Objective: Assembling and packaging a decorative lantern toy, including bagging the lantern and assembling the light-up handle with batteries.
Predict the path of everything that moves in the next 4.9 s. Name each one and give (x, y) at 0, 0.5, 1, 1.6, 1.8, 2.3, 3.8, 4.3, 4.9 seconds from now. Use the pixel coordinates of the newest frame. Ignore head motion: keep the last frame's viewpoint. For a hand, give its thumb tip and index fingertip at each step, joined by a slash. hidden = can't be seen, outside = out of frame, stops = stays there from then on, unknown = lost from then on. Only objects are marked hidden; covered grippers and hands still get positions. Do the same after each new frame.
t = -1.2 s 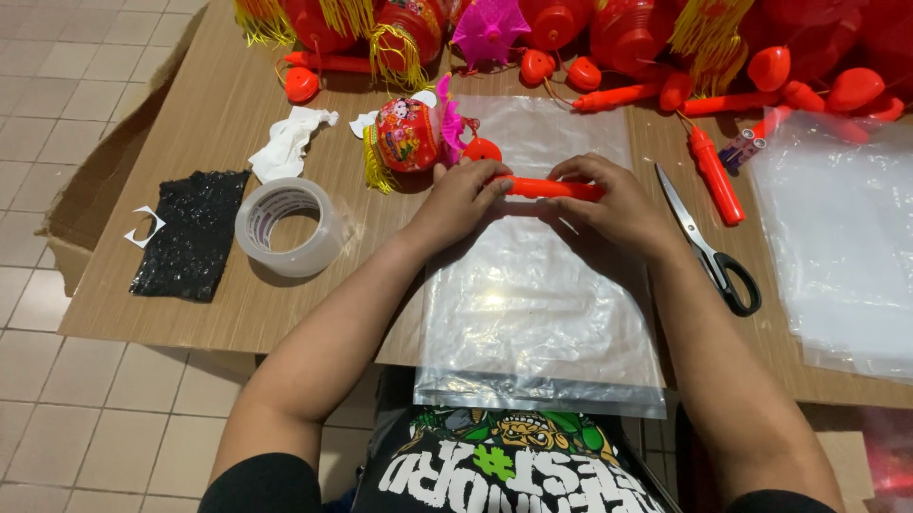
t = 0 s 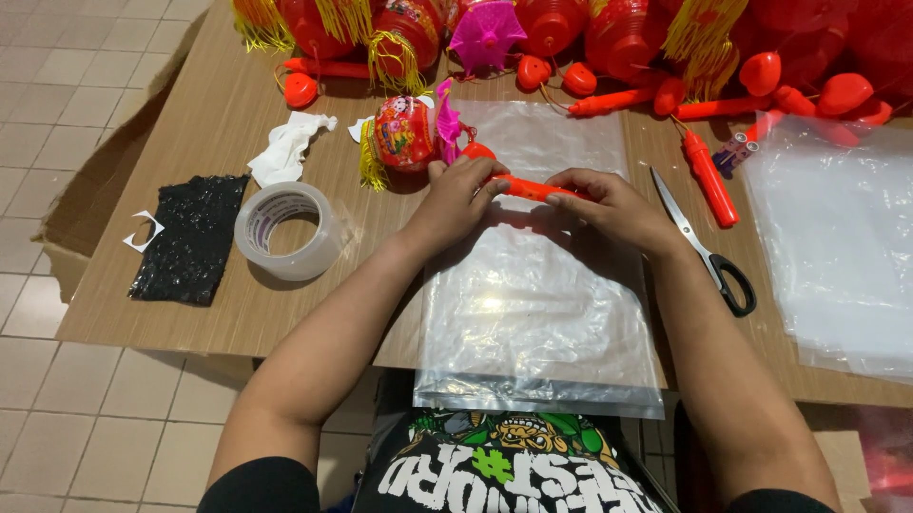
left hand: (512, 184)/(508, 174) (506, 171)/(498, 195) (514, 194)/(517, 174) (513, 195)/(514, 175) (519, 201)/(518, 165) (520, 198)/(520, 180) (515, 189)/(516, 168) stops
right hand: (550, 201)/(539, 191) (544, 208)/(543, 179) (556, 185)/(543, 201) (560, 181)/(555, 211) (560, 180)/(554, 205) (557, 183)/(554, 210) (559, 195)/(550, 192) (565, 192)/(553, 216) (562, 197)/(553, 195)

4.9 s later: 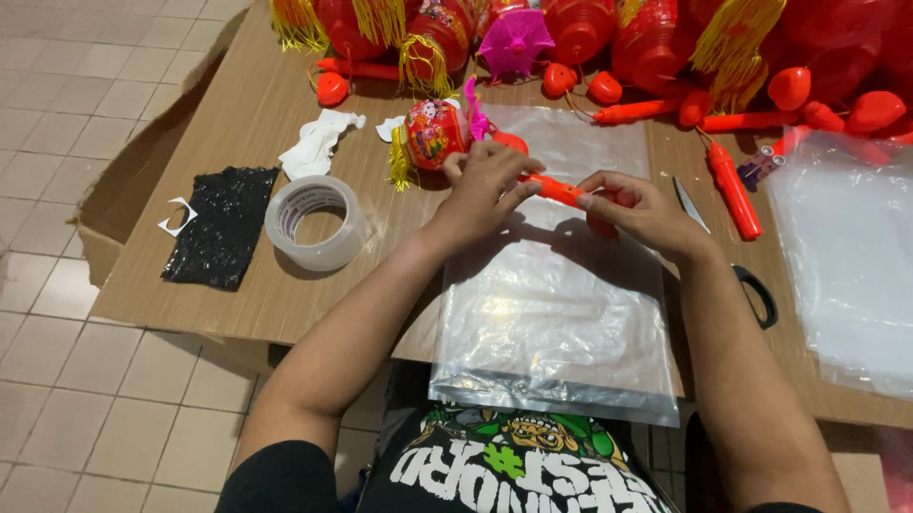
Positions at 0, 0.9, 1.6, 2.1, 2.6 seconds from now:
red lantern handle stick: (564, 194) (657, 150) (594, 176) (589, 176) (604, 226)
small red lantern with pink top and gold tassel: (438, 134) (456, 141) (531, 207) (534, 206) (511, 177)
crumpled white tissue: (320, 144) (319, 148) (574, 142) (556, 173) (592, 161)
left hand: (543, 191)/(543, 172) (324, 151)/(322, 134) (552, 164)/(579, 138) (560, 162)/(566, 153) (578, 210)/(606, 200)
right hand: (583, 200)/(574, 198) (688, 120)/(642, 134) (569, 191)/(565, 169) (567, 183)/(575, 160) (629, 161)/(562, 182)

